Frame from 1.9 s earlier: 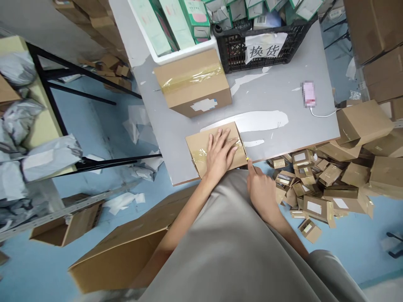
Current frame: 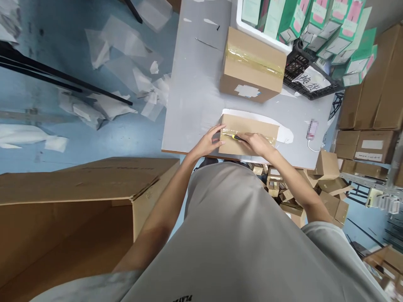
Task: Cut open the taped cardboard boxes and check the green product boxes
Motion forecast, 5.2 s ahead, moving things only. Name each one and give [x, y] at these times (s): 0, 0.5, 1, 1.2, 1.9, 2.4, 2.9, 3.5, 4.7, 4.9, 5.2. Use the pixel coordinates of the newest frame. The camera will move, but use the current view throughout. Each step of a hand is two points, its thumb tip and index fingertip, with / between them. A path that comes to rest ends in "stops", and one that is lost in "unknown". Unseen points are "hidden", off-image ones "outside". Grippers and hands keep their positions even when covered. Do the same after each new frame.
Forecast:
small taped cardboard box: [248, 137] [248, 134] [251, 137] [251, 137] [238, 135] [249, 136] [252, 130] [252, 129] stops
yellow and black utility knife: [238, 138] [236, 133] [276, 144] [284, 147] [276, 143] [285, 131] [263, 135] [235, 139] [280, 139] [278, 139] [275, 139]
left hand: [227, 142]/[226, 126] [227, 140]/[225, 124] [233, 139]/[225, 125] [233, 138]/[225, 125] [204, 135]/[198, 122] [229, 131]/[226, 124] [234, 116]/[233, 109] [234, 116]/[234, 110] [269, 133]/[273, 122] [270, 134]/[274, 127] [270, 134]/[272, 126]
right hand: [240, 140]/[235, 136] [245, 136]/[237, 135] [284, 145]/[277, 144] [289, 148]/[284, 148] [270, 139]/[269, 145] [278, 134]/[275, 137] [255, 144]/[257, 128] [238, 149]/[239, 131] [280, 142]/[274, 140] [280, 144]/[276, 135] [278, 146]/[275, 136]

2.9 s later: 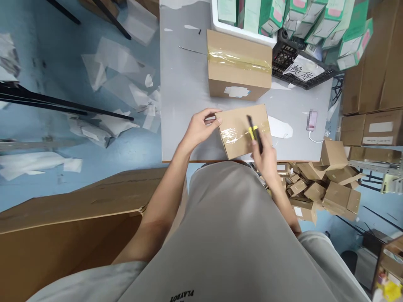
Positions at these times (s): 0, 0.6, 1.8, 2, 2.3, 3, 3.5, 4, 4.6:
yellow and black utility knife: [255, 135] [227, 143] [274, 136] [272, 137] [269, 137] stops
left hand: [223, 120]/[222, 112] [222, 120]/[223, 113] [262, 132]/[265, 121] [264, 133]/[267, 124] stops
right hand: [247, 146]/[249, 129] [230, 153]/[230, 135] [275, 140]/[269, 138] [275, 142]/[270, 132] [274, 144]/[270, 133] [272, 148]/[271, 137] stops

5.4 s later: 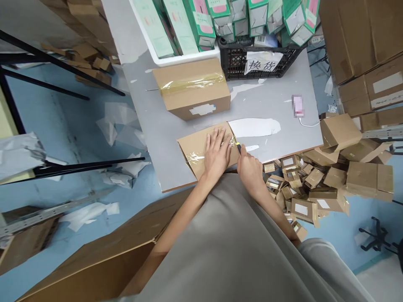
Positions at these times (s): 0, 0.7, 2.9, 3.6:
small taped cardboard box: [208, 149] [211, 150] [223, 145] [221, 146]
yellow and black utility knife: [239, 147] [267, 145] [253, 162] [253, 162]
left hand: [229, 146]/[232, 135] [229, 145]/[232, 135] [190, 150]/[192, 152] [207, 163]/[193, 153]
right hand: [243, 158]/[243, 146] [263, 150]/[264, 139] [257, 134]/[256, 137] [242, 130]/[244, 125]

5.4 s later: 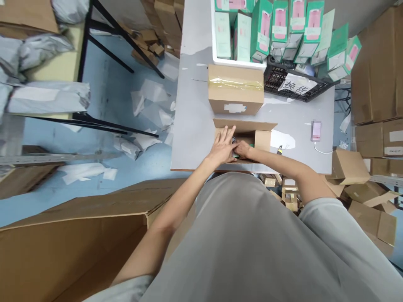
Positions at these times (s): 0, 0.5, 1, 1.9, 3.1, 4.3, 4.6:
green and pink product box: hidden [237, 148] [251, 136] [241, 129] [234, 129] [236, 127] [245, 130]
left hand: [233, 159]/[238, 144] [222, 154]/[228, 145] [234, 158]/[235, 134] [216, 119]/[209, 109] [234, 121]/[218, 102] [235, 119]/[223, 104] [245, 140]/[241, 112]

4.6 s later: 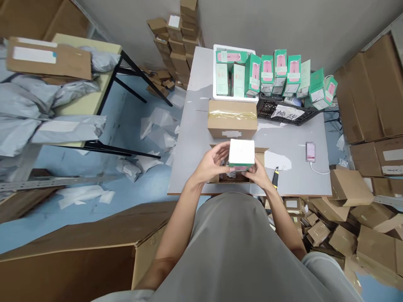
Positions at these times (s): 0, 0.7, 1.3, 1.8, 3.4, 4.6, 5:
small taped cardboard box: [238, 165] [238, 165] [238, 165] [236, 167] outside hidden hidden
green and pink product box: [241, 154] [234, 77] [230, 76] stops
larger taped cardboard box with white labels: [232, 118] [232, 118] [232, 118] [232, 118] [232, 118] [233, 119] [232, 146]
left hand: [237, 170]/[234, 144] [232, 89]/[225, 88] [196, 122]/[195, 122] [208, 165]/[212, 164] [391, 215]/[388, 210] unknown
right hand: [240, 172]/[244, 152] [237, 88]/[237, 87] [275, 128]/[273, 126] [266, 169]/[263, 166] [399, 279]/[391, 265] [250, 126]/[251, 124] [256, 152]/[259, 144]

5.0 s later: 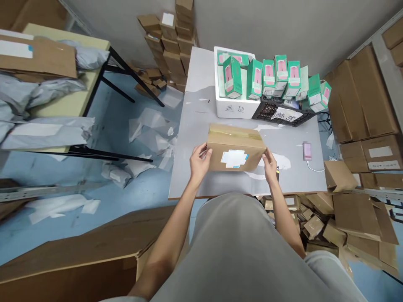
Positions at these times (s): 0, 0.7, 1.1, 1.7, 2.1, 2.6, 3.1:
larger taped cardboard box with white labels: [236, 148] [232, 164] [233, 158] [239, 164] [238, 165] [238, 164] [242, 166]
left hand: [211, 149]/[209, 143] [210, 178]/[209, 175] [216, 176]/[213, 174] [218, 167]/[216, 167] [211, 171]/[210, 169] [220, 184]/[216, 171] [223, 174]/[221, 169]
right hand: [262, 154]/[264, 146] [260, 177]/[258, 174] [256, 176]/[255, 174] [264, 165]/[261, 167] [270, 170]/[266, 167] [260, 180]/[259, 172] [265, 171]/[262, 168]

